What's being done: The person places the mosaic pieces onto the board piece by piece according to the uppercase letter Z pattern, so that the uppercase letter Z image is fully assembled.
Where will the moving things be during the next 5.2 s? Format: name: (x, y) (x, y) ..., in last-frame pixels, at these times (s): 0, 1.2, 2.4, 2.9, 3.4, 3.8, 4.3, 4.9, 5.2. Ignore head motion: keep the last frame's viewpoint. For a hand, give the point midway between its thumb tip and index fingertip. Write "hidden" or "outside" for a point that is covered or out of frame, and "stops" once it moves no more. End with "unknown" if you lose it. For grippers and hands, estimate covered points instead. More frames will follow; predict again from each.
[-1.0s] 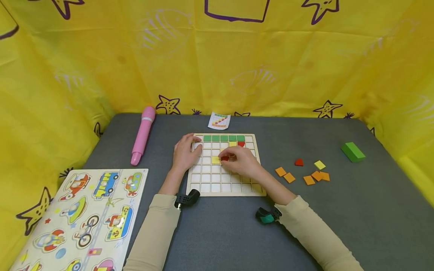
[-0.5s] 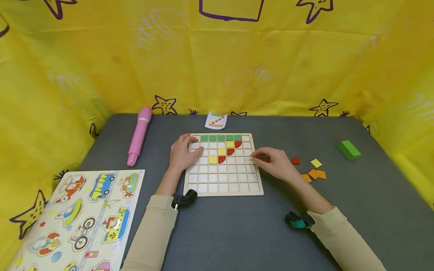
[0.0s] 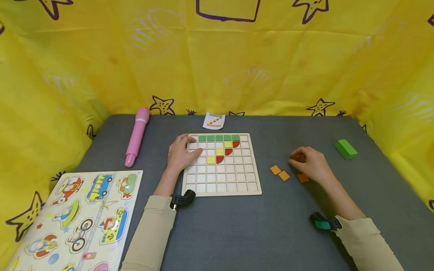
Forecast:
red quarter-circle tile: hidden (279, 158) (211, 169) stops
yellow square tile: (313, 162) (313, 162) (313, 162) (313, 162) (313, 162) (313, 162) (302, 160) (291, 158) (291, 159)
right hand: (289, 160) (278, 157) (208, 170) (208, 167) (211, 165) (241, 160) (293, 157) (289, 156) (287, 157)

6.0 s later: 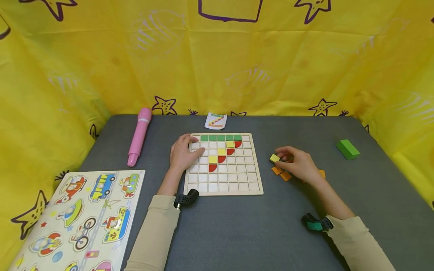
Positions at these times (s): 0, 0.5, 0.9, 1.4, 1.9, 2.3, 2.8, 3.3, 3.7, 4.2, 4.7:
yellow square tile: (275, 158) (249, 158) (224, 163) (204, 169) stops
orange square tile: (277, 170) (277, 170) (277, 170) (277, 170) (277, 170) (277, 170) (277, 170) (277, 170) (272, 168) (271, 168) (259, 167)
right hand: (275, 158) (247, 159) (223, 166) (204, 171) (202, 171) (205, 168) (243, 167) (272, 170) (268, 169) (270, 169) (257, 168)

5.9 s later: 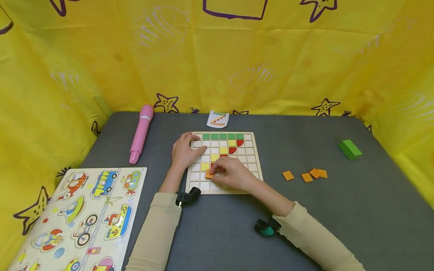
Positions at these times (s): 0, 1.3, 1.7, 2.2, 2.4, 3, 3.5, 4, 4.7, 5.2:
orange square tile: (288, 175) (288, 175) (288, 175) (288, 175) (282, 175) (268, 172) (240, 172) (218, 175) stops
right hand: (209, 178) (233, 177) (263, 177) (284, 176) (278, 176) (265, 172) (237, 174) (217, 178) (220, 178) (247, 177)

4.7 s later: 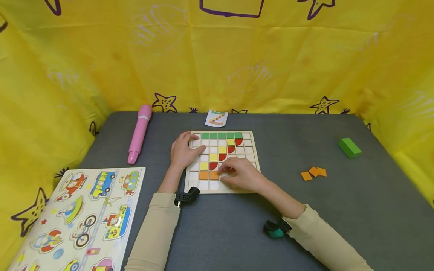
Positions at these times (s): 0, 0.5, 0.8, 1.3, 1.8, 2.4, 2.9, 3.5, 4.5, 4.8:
orange square tile: (306, 176) (306, 176) (306, 176) (306, 176) (297, 174) (288, 172) (258, 171) (233, 173) (224, 175) (224, 175)
right hand: (218, 177) (246, 177) (267, 178) (299, 178) (292, 174) (284, 172) (255, 172) (230, 176) (222, 177) (231, 175)

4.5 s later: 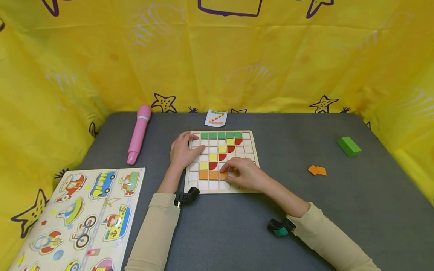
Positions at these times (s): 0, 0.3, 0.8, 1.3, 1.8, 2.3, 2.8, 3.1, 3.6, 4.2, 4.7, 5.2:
orange square tile: (313, 170) (313, 170) (313, 170) (313, 170) (313, 170) (299, 169) (294, 169) (284, 167) (260, 169) (237, 174) stops
right hand: (222, 176) (230, 175) (259, 173) (287, 171) (308, 170) (297, 170) (293, 169) (283, 168) (258, 170) (236, 176) (232, 177) (252, 170)

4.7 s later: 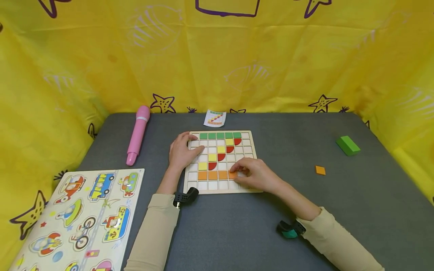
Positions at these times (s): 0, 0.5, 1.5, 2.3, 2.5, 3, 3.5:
orange square tile: (320, 170) (320, 170) (315, 170) (297, 171) (294, 171) (273, 170) (248, 173)
right hand: (231, 178) (251, 170) (309, 169) (295, 171) (292, 171) (271, 171) (246, 174)

